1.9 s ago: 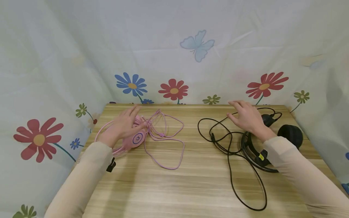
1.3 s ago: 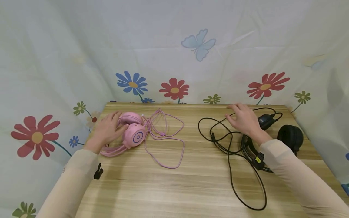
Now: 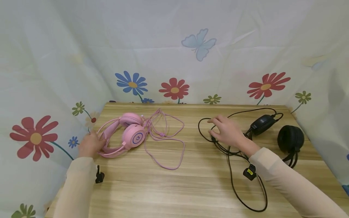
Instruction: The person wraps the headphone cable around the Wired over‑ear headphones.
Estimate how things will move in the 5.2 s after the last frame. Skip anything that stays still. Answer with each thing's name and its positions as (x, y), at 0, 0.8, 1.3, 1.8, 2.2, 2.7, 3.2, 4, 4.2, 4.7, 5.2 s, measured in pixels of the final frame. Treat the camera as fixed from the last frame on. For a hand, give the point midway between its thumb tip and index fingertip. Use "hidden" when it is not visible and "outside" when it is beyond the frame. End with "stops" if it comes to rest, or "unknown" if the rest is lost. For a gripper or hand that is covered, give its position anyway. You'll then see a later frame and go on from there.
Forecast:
pink wired over-ear headphones: (125, 134) (125, 134) (125, 134) (126, 132) (127, 130) (128, 129) (128, 129) (145, 130) (150, 130) (160, 128) (161, 126)
left hand: (105, 138) (110, 146) (109, 142) (107, 132) (110, 130) (111, 125) (110, 124) (124, 123) (127, 122) (135, 119) (134, 117)
right hand: (210, 126) (203, 132) (203, 132) (203, 133) (203, 133) (203, 135) (202, 131) (193, 127) (189, 129) (190, 135) (197, 135)

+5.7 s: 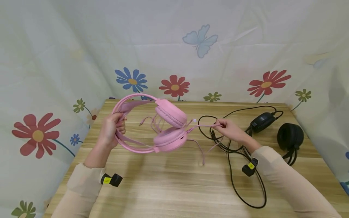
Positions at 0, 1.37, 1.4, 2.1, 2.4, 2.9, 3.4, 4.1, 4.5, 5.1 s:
pink wired over-ear headphones: (154, 124) (156, 130) (157, 130) (173, 122) (177, 121) (183, 124) (185, 125) (188, 130) (188, 133) (188, 136)
left hand: (129, 116) (135, 120) (135, 120) (153, 110) (159, 108) (166, 108) (168, 108) (171, 113) (168, 116) (165, 119)
right hand: (218, 128) (218, 122) (217, 123) (199, 118) (196, 117) (194, 118) (191, 122) (196, 116) (196, 112) (196, 110)

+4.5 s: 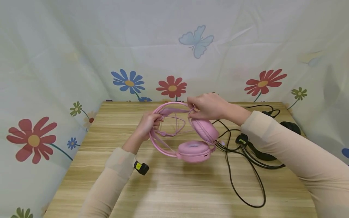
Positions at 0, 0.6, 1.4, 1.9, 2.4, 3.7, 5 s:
pink wired over-ear headphones: (187, 134) (186, 137) (188, 131) (190, 115) (189, 107) (178, 105) (176, 112)
left hand: (166, 117) (163, 120) (163, 118) (165, 110) (165, 108) (156, 106) (156, 109)
right hand: (193, 112) (194, 110) (200, 110) unknown

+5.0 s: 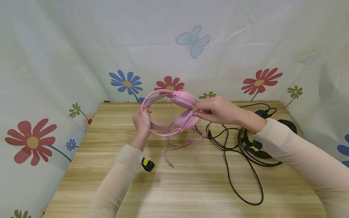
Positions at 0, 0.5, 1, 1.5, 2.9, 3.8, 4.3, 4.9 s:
pink wired over-ear headphones: (173, 113) (179, 121) (180, 125) (182, 130) (182, 130) (189, 131) (187, 119) (182, 108)
left hand: (153, 109) (160, 111) (162, 114) (165, 116) (162, 117) (164, 121) (162, 116) (157, 111)
right hand: (198, 116) (199, 106) (204, 95) stops

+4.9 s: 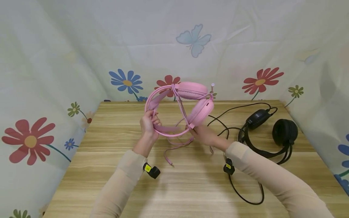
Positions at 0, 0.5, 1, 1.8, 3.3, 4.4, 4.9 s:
pink wired over-ear headphones: (183, 108) (175, 105) (165, 105) (164, 107) (186, 130) (190, 133) (193, 124)
left hand: (158, 111) (154, 110) (147, 111) (144, 110) (166, 117) stops
right hand: (190, 130) (190, 138) (196, 140) (210, 114) (206, 90) (202, 108) unknown

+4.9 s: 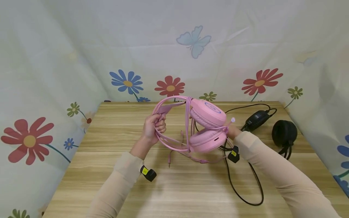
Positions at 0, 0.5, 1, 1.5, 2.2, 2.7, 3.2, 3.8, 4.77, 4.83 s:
pink wired over-ear headphones: (193, 124) (185, 110) (176, 101) (170, 103) (162, 104) (164, 109) (173, 112) (180, 118) (186, 134) (187, 134)
left hand: (165, 117) (160, 112) (155, 108) (150, 108) (143, 109) (145, 111) (155, 108) (161, 109) (163, 119) (163, 120)

